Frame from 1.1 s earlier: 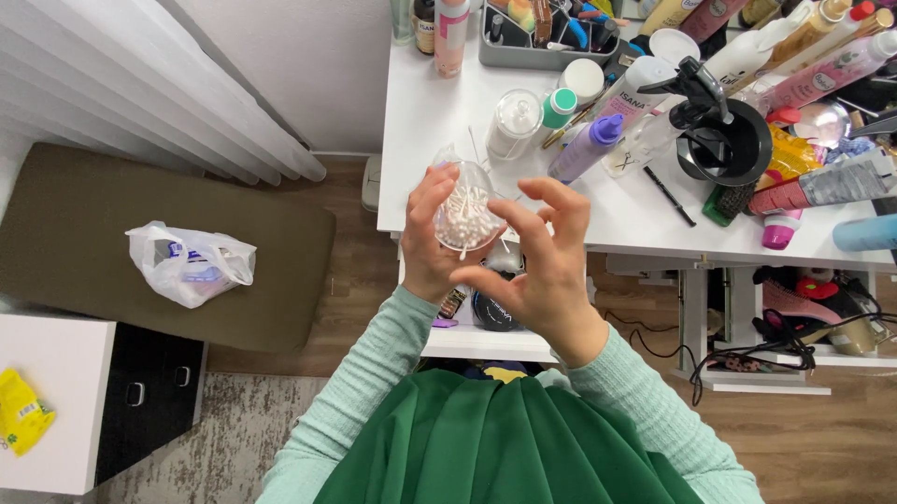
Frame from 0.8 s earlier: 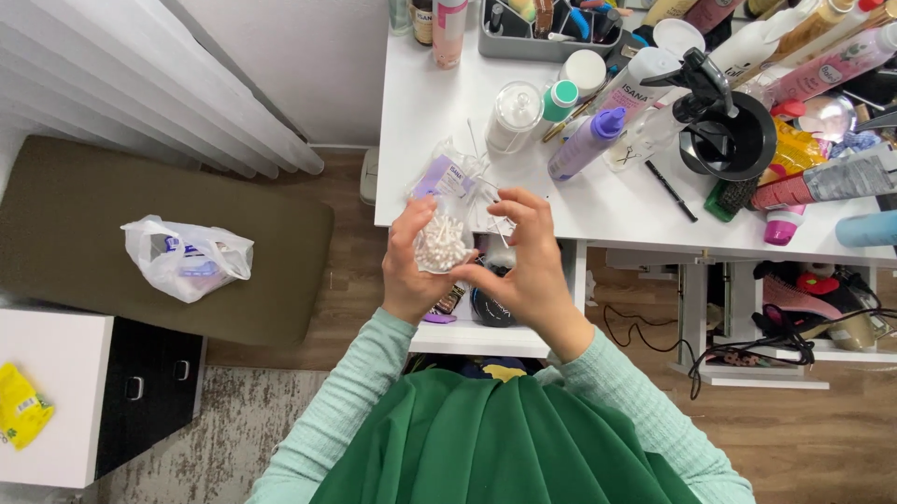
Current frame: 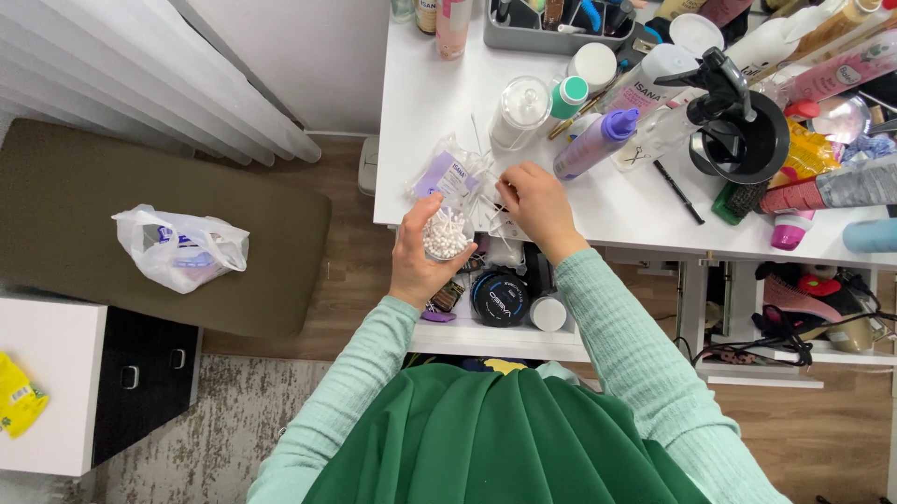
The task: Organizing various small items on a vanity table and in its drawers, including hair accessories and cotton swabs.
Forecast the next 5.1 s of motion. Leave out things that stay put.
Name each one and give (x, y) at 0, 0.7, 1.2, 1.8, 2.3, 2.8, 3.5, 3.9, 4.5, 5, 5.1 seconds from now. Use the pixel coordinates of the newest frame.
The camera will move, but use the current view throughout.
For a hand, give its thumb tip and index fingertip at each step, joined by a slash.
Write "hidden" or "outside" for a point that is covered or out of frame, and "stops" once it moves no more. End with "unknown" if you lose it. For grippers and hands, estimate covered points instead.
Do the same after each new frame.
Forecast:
clear round cotton swab container: (446, 234) (449, 223) (447, 228) (448, 228) (453, 219) (461, 212) (471, 233) (466, 237) (424, 236) (419, 223) (417, 222)
small bunch of cotton swabs: (491, 211) (502, 213) (492, 204) (495, 191) (510, 181) (515, 228) (502, 226) (485, 221) hidden hidden hidden
left hand: (476, 243)/(437, 202) (479, 235)/(440, 190) (476, 241)/(439, 197) (478, 240)/(441, 195) (484, 230)/(443, 186) (492, 210)/(455, 172) (511, 233)/(463, 180) (502, 244)/(455, 191) (460, 250)/(408, 199) (450, 235)/(407, 191) (448, 230)/(404, 188)
right hand: (501, 182)/(504, 182) (511, 219)/(517, 188) (498, 229)/(500, 200) (514, 192)/(513, 196) (505, 183)/(512, 188) (506, 224)/(510, 224) (498, 218)/(508, 204) (497, 225)/(504, 215) (494, 158)/(494, 147) (484, 145)/(492, 147) (491, 156)/(502, 158)

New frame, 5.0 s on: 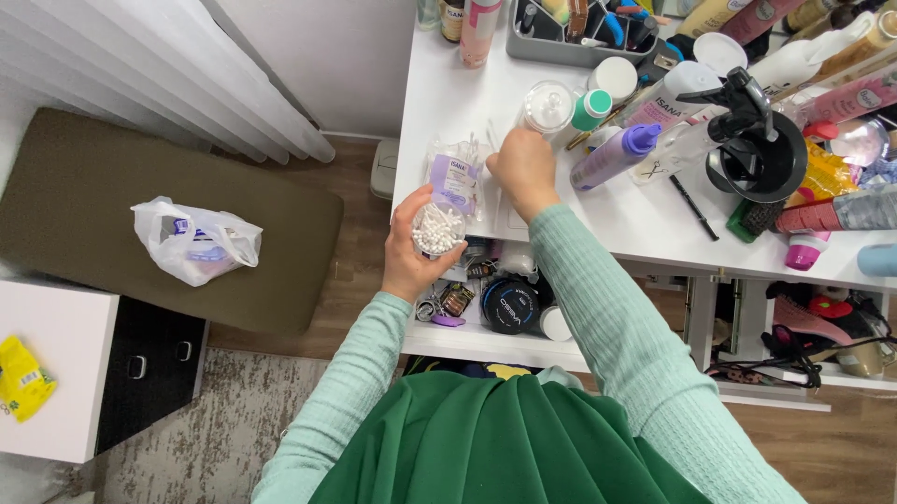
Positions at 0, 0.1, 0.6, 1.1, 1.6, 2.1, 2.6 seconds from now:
clear round cotton swab container: (439, 230) (437, 229) (447, 225) (447, 234) (469, 253) (511, 217) (514, 175)
left hand: (468, 243)/(429, 197) (466, 238)/(426, 194) (475, 231)/(437, 193) (473, 245)/(434, 205) (504, 276)/(470, 217) (529, 241)/(504, 180) (533, 201)/(499, 143)
right hand: (503, 155)/(511, 158) (510, 167)/(522, 169) (499, 202)/(503, 197) (499, 202)/(506, 207) (488, 238)/(488, 232) (673, 383)/(667, 378) (653, 462)/(656, 452)

